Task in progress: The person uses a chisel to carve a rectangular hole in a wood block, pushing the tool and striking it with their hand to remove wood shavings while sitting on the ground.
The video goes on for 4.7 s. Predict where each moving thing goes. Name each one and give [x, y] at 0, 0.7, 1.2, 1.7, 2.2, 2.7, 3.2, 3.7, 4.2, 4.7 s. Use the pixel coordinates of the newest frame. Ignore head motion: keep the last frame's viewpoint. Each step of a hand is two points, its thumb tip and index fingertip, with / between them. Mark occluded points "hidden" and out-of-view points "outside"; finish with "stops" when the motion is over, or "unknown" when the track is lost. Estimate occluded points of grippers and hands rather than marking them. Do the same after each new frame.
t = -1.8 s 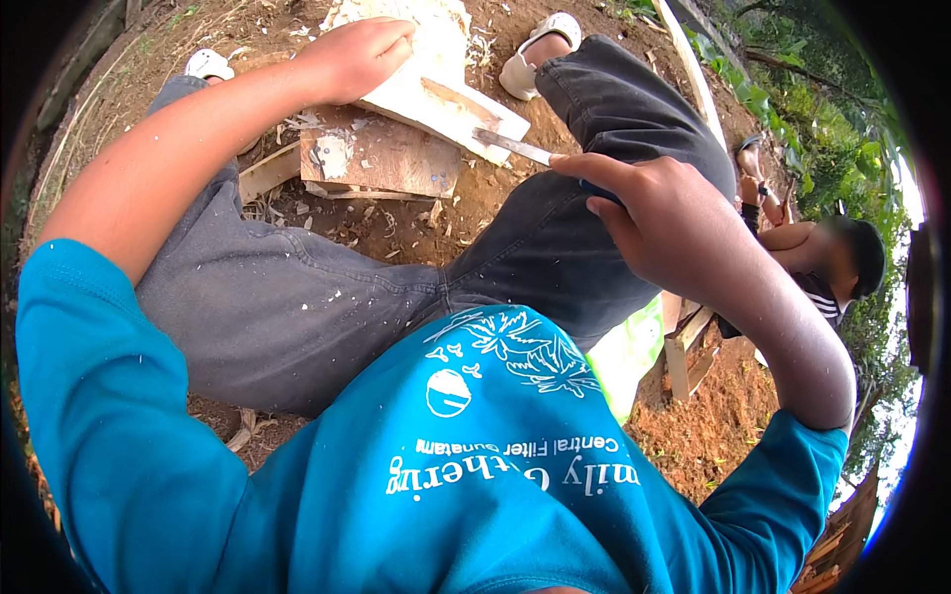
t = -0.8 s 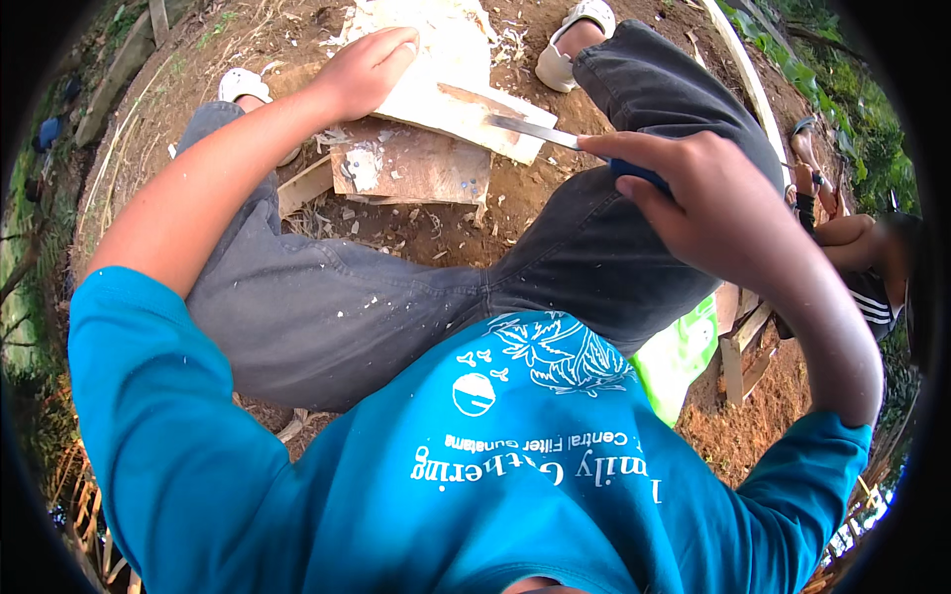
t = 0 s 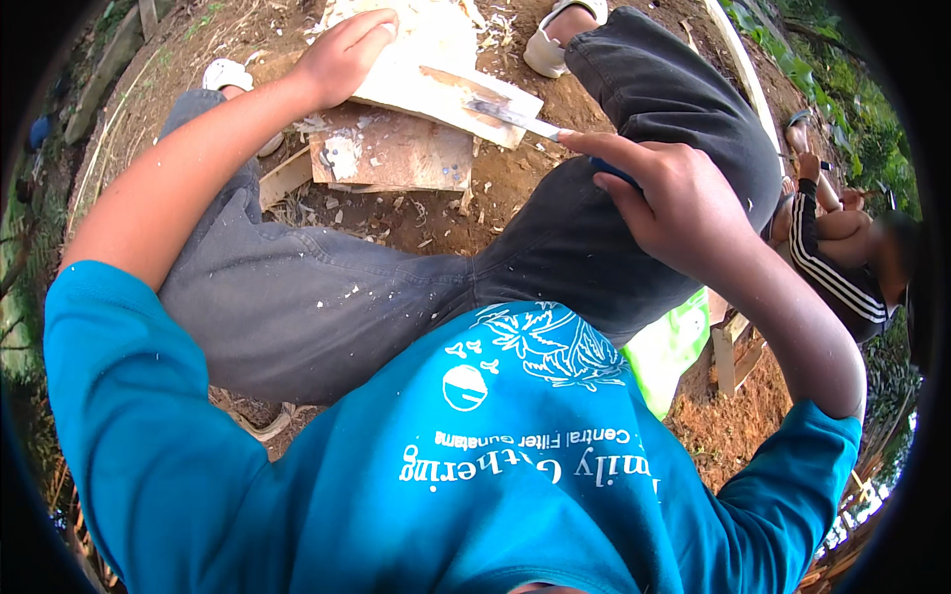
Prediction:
chisel with blue handle: [562, 137] [555, 99] [515, 111] [567, 98] [524, 102] [553, 92] [570, 98] [584, 97] [546, 96] [576, 115]
right hand: [606, 181]/[576, 138] [628, 128]/[579, 94] [564, 149]/[533, 114] [642, 119]/[588, 93] [580, 133]/[545, 101] [632, 117]/[577, 87] [636, 129]/[585, 99] [649, 122]/[593, 95] [625, 130]/[570, 100] [629, 153]/[591, 120]

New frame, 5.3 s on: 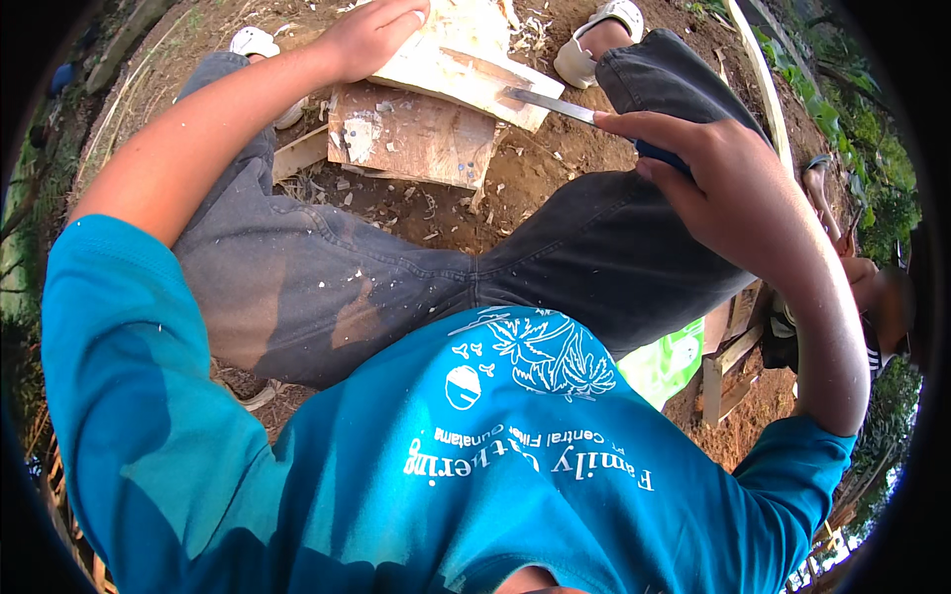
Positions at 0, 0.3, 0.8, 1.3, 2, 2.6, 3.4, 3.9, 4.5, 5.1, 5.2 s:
chisel with blue handle: [597, 119] [566, 104] [556, 95] [567, 106] [565, 114] [591, 111] [525, 94] outside outside outside outside
pale wood block with carved slot: [468, 74] [473, 75] [468, 78] [471, 76] [474, 78] [474, 74] [451, 74] [428, 62] [443, 23] [408, 32] [396, 26]
left hand: [412, 20]/[417, 8] [417, 18]/[420, 8] [421, 23]/[427, 11] [424, 17]/[427, 8] [415, 21]/[420, 7] [425, 19]/[429, 11] [411, 11]/[417, 3] [376, 47]/[366, 47] [377, 60]/outside [373, 70]/[460, 18] [357, 55]/outside
right hand: [651, 157]/[616, 123] [628, 147]/[589, 116] [628, 130]/[586, 104] [634, 147]/[588, 113] [625, 156]/[586, 124] [651, 156]/[604, 113] [563, 144]/[533, 105] [624, 79]/[593, 9] [623, 48]/outside [639, 6]/outside outside

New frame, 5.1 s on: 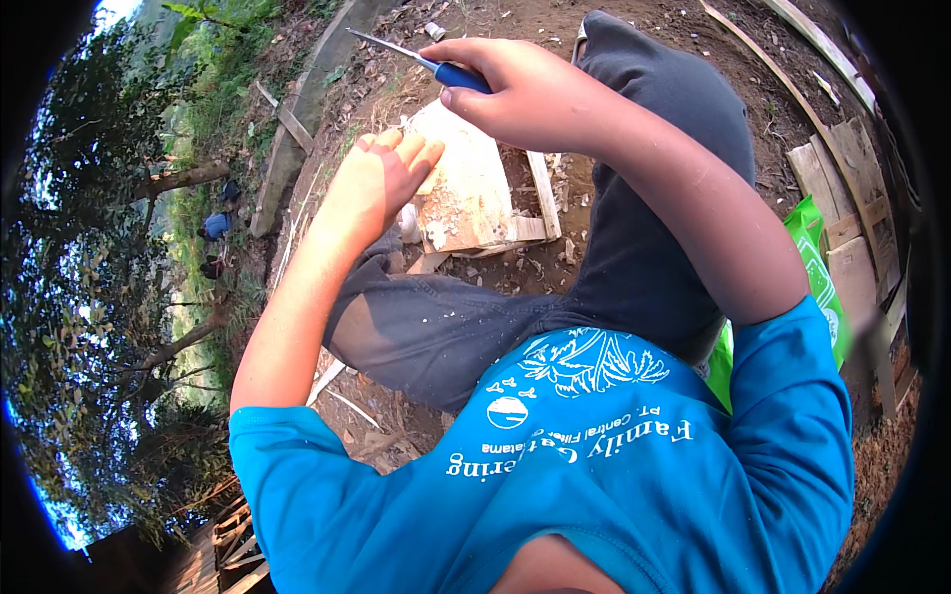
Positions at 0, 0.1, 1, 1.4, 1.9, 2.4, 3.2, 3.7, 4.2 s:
chisel with blue handle: [425, 62] [422, 54] [422, 55] [415, 68] [426, 73] [467, 126] [453, 139] [480, 159] [506, 147]
pale wood block with carved slot: [418, 166] [409, 166] [405, 156] [404, 175] [440, 194] [457, 192] stops
left hand: [411, 195]/[432, 145] [397, 192]/[411, 137] [391, 189]/[378, 132] [412, 226]/[384, 186] [393, 207]/[417, 140] [437, 209]/[433, 174] [457, 154]/[466, 130] [478, 159]/[488, 157] [503, 158]/[506, 148]
right hand: [446, 91]/[430, 52] [439, 85]/[425, 43] [446, 94]/[430, 53] [436, 98]/[413, 54] [455, 107]/[428, 68] [533, 139]/[473, 113] [444, 106]/[439, 93] [494, 139]/[468, 142] [537, 139]/[503, 137]

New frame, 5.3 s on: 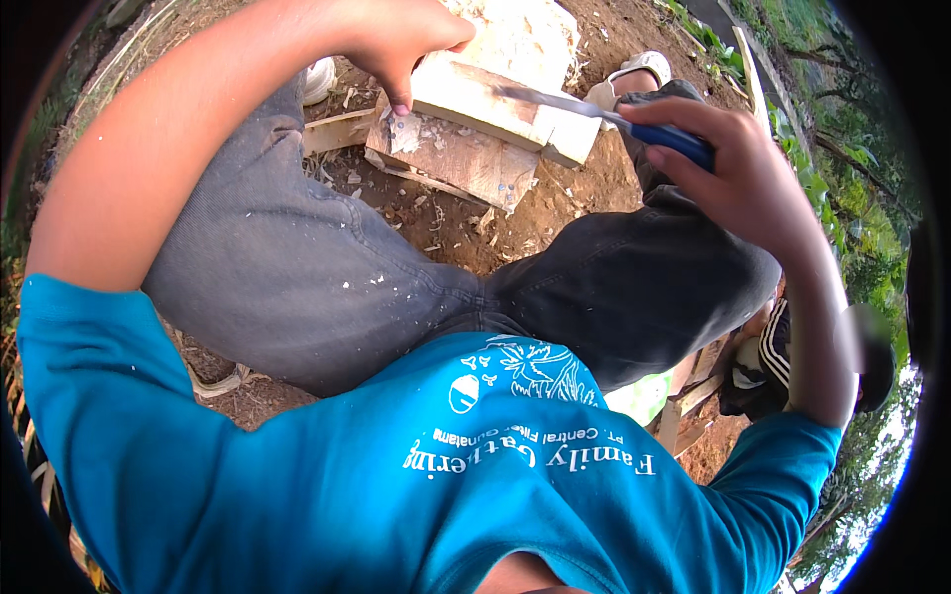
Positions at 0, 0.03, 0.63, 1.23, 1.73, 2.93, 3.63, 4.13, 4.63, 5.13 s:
chisel with blue handle: [609, 117] [623, 125] [619, 130] [584, 117] [625, 93] [618, 118] [601, 137] [607, 113] [595, 119] [604, 117]
left hand: [397, 108]/[437, 57] [399, 107]/[443, 55] [397, 108]/[433, 62] [395, 114]/[422, 63] [405, 102]/[435, 60] [401, 101]/[428, 64] [391, 95]/[424, 45] [401, 103]/[428, 72] [413, 96]/[440, 65] [403, 102]/[427, 64]
right hand: [662, 154]/[639, 122] [674, 159]/[651, 127] [673, 163]/[654, 136] [627, 149]/[610, 119] [687, 114]/[657, 80] [682, 142]/[651, 110] [633, 172]/[622, 142] [665, 145]/[641, 116] [639, 155]/[621, 123] [649, 152]/[629, 122]

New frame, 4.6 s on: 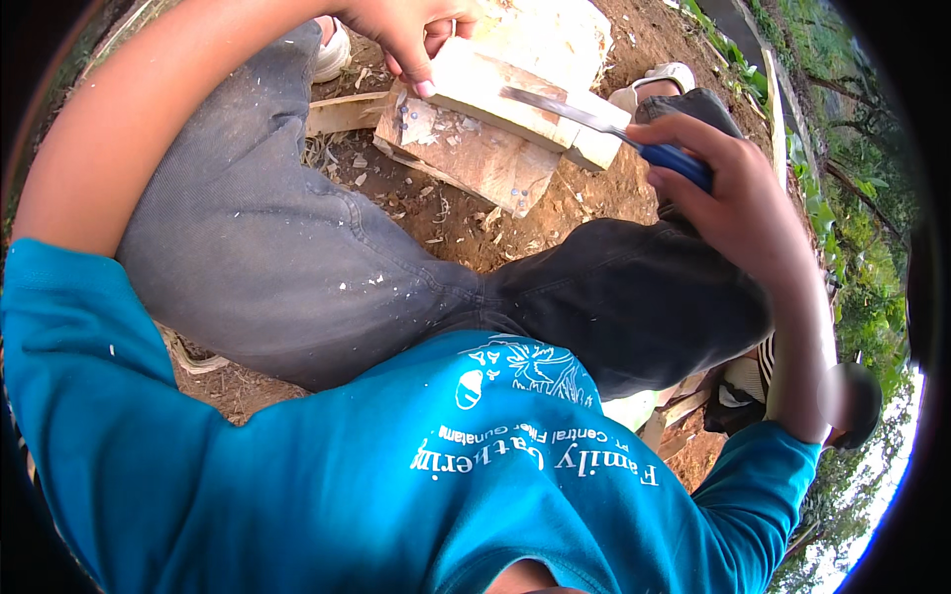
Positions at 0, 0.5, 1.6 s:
chisel with blue handle: [614, 132] [624, 132] [629, 48]
left hand: [421, 92]/[451, 59] [410, 98]/[438, 57] [464, 194]/[419, 131]
right hand: [656, 175]/[640, 139] [667, 174]/[649, 140] outside

